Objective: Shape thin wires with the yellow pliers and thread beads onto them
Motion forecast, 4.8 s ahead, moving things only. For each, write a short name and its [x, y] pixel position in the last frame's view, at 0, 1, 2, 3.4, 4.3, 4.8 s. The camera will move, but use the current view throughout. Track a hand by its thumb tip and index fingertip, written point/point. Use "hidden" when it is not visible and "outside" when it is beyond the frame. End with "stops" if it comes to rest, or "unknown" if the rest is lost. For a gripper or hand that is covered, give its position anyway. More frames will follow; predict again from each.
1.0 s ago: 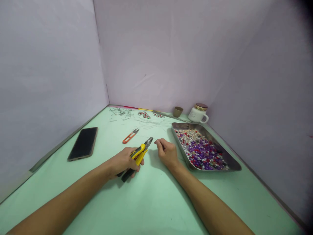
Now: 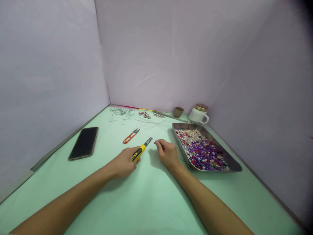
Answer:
left hand: [134, 166]/[140, 161] [131, 165]/[142, 152] [137, 169]/[141, 162] [129, 164]/[140, 150] [134, 167]/[140, 161] [130, 165]/[141, 153]

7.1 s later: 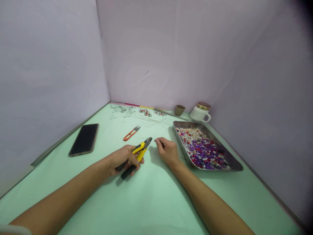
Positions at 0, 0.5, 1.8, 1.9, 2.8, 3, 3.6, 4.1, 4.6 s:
left hand: [138, 164]/[144, 158] [129, 161]/[141, 145] [133, 162]/[138, 157] [134, 163]/[138, 158] [129, 160]/[140, 143] [132, 162]/[142, 151] [133, 162]/[141, 157] [137, 165]/[143, 160] [130, 161]/[140, 150]

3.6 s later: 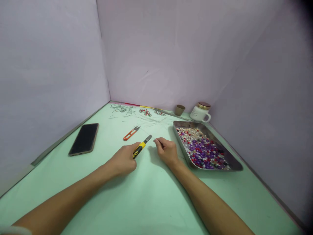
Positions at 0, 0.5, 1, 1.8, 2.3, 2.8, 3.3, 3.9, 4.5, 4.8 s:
left hand: [132, 162]/[140, 156] [137, 165]/[142, 159] [130, 161]/[140, 149] [138, 163]/[142, 158] [141, 165]/[146, 158] [134, 164]/[144, 157] [136, 165]/[143, 160] [132, 163]/[143, 153] [136, 166]/[144, 160] [138, 168]/[146, 163]
right hand: [156, 141]/[154, 143] [157, 140]/[154, 142] [156, 141]/[153, 143] [158, 139]/[154, 137] [156, 141]/[153, 142] [155, 142]/[152, 143] [157, 141]/[153, 142] [156, 142]/[152, 142] [157, 142]/[153, 142] [156, 142]/[154, 146]

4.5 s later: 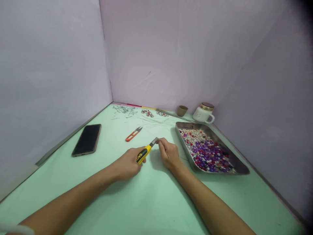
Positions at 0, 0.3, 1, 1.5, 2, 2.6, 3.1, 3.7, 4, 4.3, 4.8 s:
left hand: [138, 168]/[146, 162] [140, 170]/[149, 165] [136, 166]/[146, 159] [136, 167]/[145, 161] [134, 164]/[146, 151] [139, 168]/[147, 161] [132, 164]/[145, 144] [140, 168]/[147, 162] [132, 161]/[144, 143] [136, 165]/[147, 153] [140, 169]/[148, 161]

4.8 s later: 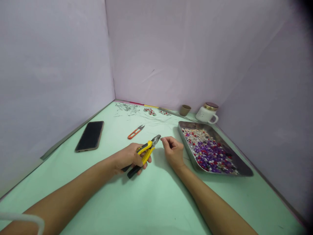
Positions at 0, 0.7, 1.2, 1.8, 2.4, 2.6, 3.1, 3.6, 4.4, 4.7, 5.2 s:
left hand: [143, 167]/[150, 159] [138, 163]/[148, 154] [141, 165]/[148, 159] [137, 162]/[148, 153] [140, 165]/[149, 156] [140, 164]/[149, 156] [140, 161]/[150, 149] [140, 163]/[149, 156] [142, 165]/[147, 158] [138, 163]/[147, 156] [140, 166]/[147, 161]
right hand: [163, 139]/[162, 143] [163, 139]/[160, 142] [163, 140]/[160, 141] [162, 140]/[159, 142] [162, 139]/[159, 139] [162, 137]/[158, 140] [161, 136]/[157, 138] [160, 136]/[157, 139] [160, 139]/[157, 142] [160, 140]/[156, 143] [161, 140]/[156, 144]

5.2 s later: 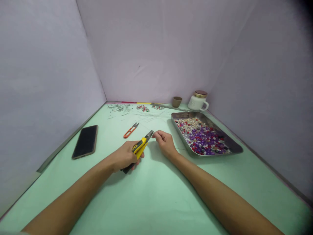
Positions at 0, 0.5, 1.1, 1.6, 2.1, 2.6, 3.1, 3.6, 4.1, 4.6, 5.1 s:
yellow and black pliers: [140, 147] [139, 144] [141, 145] [141, 145] [143, 142] [143, 147] [144, 142] [143, 141] [142, 144] [142, 145] [140, 146]
left hand: [137, 162]/[144, 156] [132, 159]/[139, 155] [135, 161]/[142, 156] [135, 160]/[142, 154] [133, 158]/[142, 139] [140, 163]/[148, 155] [134, 157]/[143, 139] [132, 156]/[142, 137] [134, 160]/[142, 154] [136, 160]/[142, 155] [138, 162]/[145, 153]

